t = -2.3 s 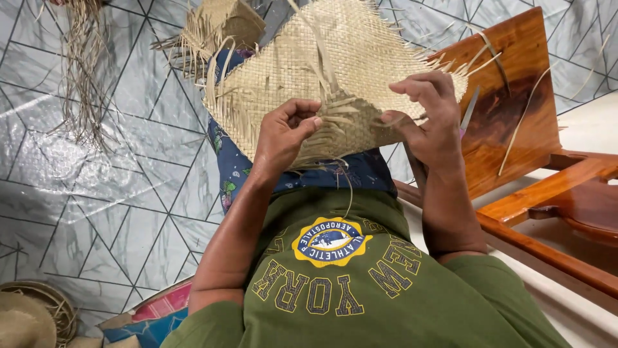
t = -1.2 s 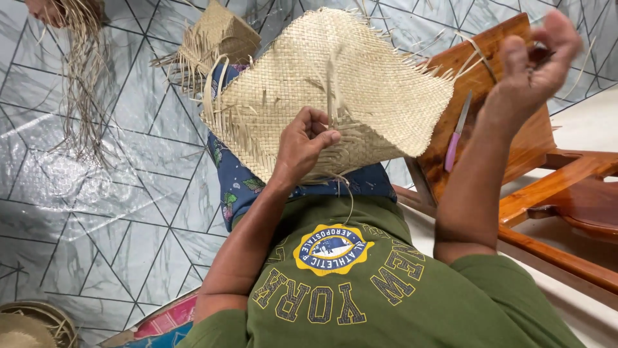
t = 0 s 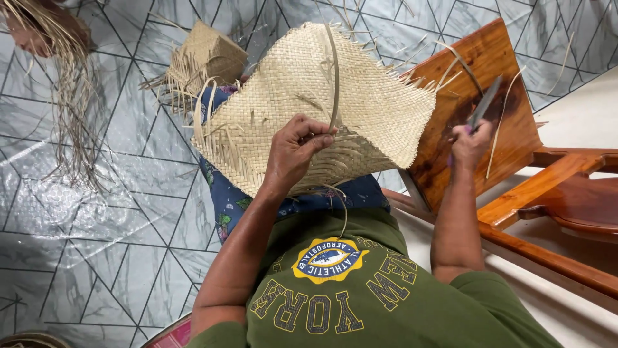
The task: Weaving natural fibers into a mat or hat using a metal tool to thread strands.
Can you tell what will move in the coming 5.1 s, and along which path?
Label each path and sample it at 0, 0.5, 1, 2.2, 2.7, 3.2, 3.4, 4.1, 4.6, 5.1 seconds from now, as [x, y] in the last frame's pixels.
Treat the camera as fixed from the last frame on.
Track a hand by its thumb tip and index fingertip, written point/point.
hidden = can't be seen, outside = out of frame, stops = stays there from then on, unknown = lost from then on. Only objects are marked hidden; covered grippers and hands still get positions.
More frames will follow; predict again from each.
knife with purple handle: [474, 120] [354, 158] [363, 146] [347, 128] [332, 134] [463, 94] [450, 122] [424, 140] stops
metal threading tool with blue pen handle: hidden hidden [392, 110] [385, 106] [376, 118] [467, 66] [455, 103] [446, 78] [395, 131] [395, 138]
left hand: [333, 137]/[329, 131] [337, 143]/[336, 140] [336, 145]/[335, 146] [335, 144]/[333, 143] [329, 120]/[327, 128] [296, 118]/[300, 117] [339, 193]/[322, 143] [325, 158]/[321, 140] [323, 148]/[319, 136] [326, 134]/[324, 133]
right hand: [459, 126]/[470, 123] [360, 155]/[341, 132] [371, 132]/[352, 116] [353, 122]/[339, 92] [346, 133]/[334, 105] [475, 85]/[486, 69] [456, 118]/[459, 115] [436, 93]/[437, 79] [366, 128]/[351, 128] [364, 130]/[354, 132]

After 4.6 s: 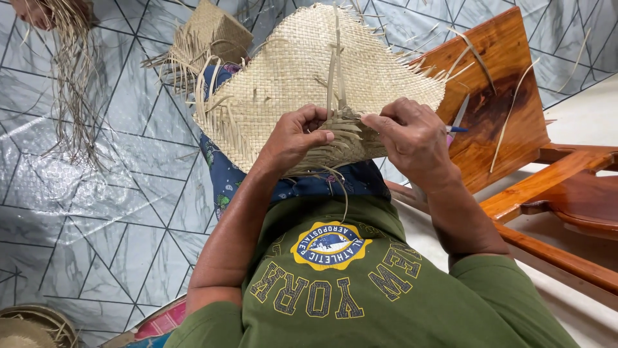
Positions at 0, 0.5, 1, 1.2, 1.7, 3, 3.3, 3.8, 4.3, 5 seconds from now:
metal threading tool with blue pen handle: [410, 124] [410, 131] [399, 122] [385, 118] [380, 120] [371, 118] [369, 126] [366, 131] [358, 134] [355, 139]
left hand: [335, 138]/[331, 126] [337, 125]/[335, 123] [333, 124]/[328, 128] [331, 124]/[329, 126] [334, 128]/[328, 131] [330, 125]/[318, 114] [325, 125]/[319, 121] [313, 120]/[311, 126] [316, 133]/[311, 138] [308, 135]/[308, 140]
right hand: [380, 120]/[365, 119] [378, 122]/[367, 124] [376, 119]/[360, 123] [372, 117]/[356, 119] [359, 123]/[357, 121] [363, 118]/[359, 114] [361, 126]/[356, 123] [355, 133]/[351, 129] [350, 135]/[343, 131] [345, 138]/[339, 135]

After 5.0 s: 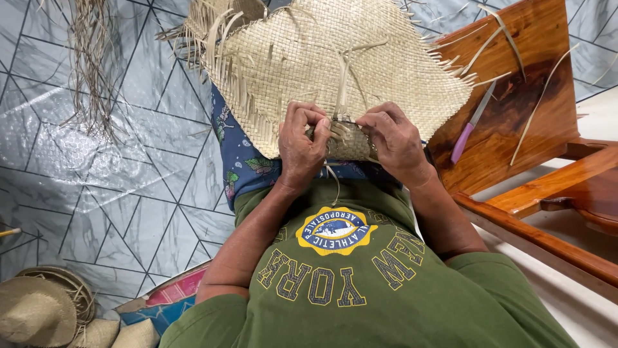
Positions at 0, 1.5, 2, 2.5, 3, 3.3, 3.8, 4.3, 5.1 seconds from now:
woven straw mat: [338, 70] [336, 76] [338, 76] [343, 71] [353, 66] [354, 67] [361, 70] stops
left hand: [325, 119]/[325, 124] [338, 125]/[330, 123] [323, 133]/[324, 112] [341, 138]/[325, 133] [339, 125]/[329, 120] [335, 118]/[325, 109] [334, 126]/[330, 121] [316, 109]/[324, 105] [326, 109]/[330, 105]

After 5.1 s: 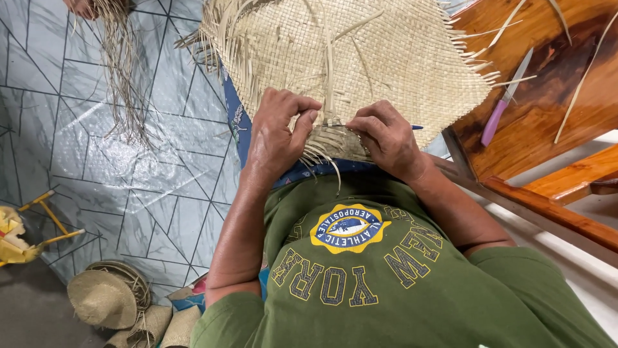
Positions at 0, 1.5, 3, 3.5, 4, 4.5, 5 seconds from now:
woven straw mat: [351, 66] [338, 66] [337, 70] [334, 70] [335, 66] [334, 69] [333, 71]
left hand: [316, 109]/[320, 105] [319, 118]/[312, 123] [321, 123]/[318, 122] [316, 126]/[313, 126] [321, 141]/[319, 127] [326, 137]/[325, 130] [336, 134]/[328, 131]

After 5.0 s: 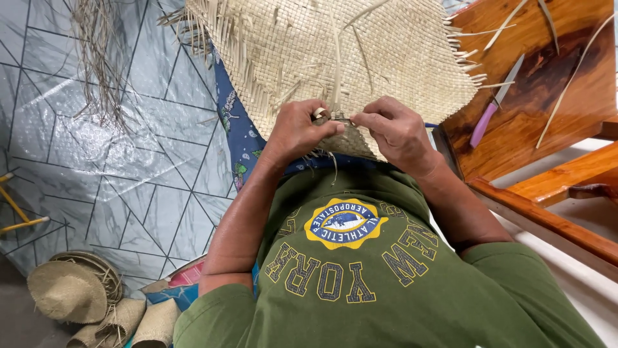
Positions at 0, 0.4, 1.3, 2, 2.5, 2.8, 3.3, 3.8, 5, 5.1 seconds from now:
woven straw mat: [338, 60] [340, 59] [349, 45] [348, 44] [356, 38] [348, 38] [349, 43] stops
metal threading tool with blue pen handle: [380, 123] [376, 125] [386, 117] [399, 114] [424, 105] [404, 104] [385, 105] [362, 95] [366, 100] [370, 99]
left hand: [338, 127]/[330, 123] [336, 126]/[327, 122] [330, 118]/[321, 109] [334, 120]/[322, 116] [343, 111]/[328, 86] [338, 100]/[330, 77] [337, 101]/[327, 100] [328, 111]/[318, 90] [331, 109]/[325, 107] [332, 106]/[324, 98]
right hand: [368, 116]/[350, 117] [372, 120]/[360, 122] [376, 111]/[369, 110] [391, 106]/[383, 102] [374, 108]/[372, 87] [359, 129]/[366, 86] [350, 106]/[356, 107] [342, 104]/[350, 107] [343, 119]/[350, 116] [347, 117]/[353, 117]

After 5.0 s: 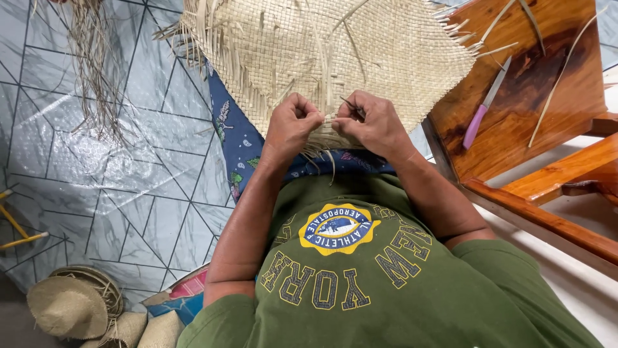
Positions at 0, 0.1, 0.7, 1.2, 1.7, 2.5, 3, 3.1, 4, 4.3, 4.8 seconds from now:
woven straw mat: [338, 58] [337, 57] [331, 60] [332, 60] [331, 60] [329, 61] [328, 58] [329, 58] [328, 58] stops
metal threading tool with blue pen handle: [355, 108] [359, 107] [367, 104] [372, 108] [371, 109] [380, 106] [363, 120] [363, 120] [365, 114] [370, 115] [367, 101]
left hand: [322, 117]/[316, 115] [322, 114]/[315, 107] [321, 111]/[314, 116] [321, 126]/[319, 115] [318, 119]/[316, 116] [321, 113]/[315, 104] [326, 115]/[321, 114] [327, 112]/[322, 115] [321, 112]/[312, 98] [321, 107]/[318, 105] [327, 115]/[325, 119]
right hand: [333, 126]/[340, 124] [338, 125]/[343, 125] [345, 121]/[353, 121] [349, 123]/[357, 122] [352, 122]/[358, 122] [358, 115]/[365, 116] [340, 131]/[344, 113] [340, 130]/[343, 119] [332, 129]/[350, 110] [341, 112]/[351, 117] [347, 99]/[354, 110]

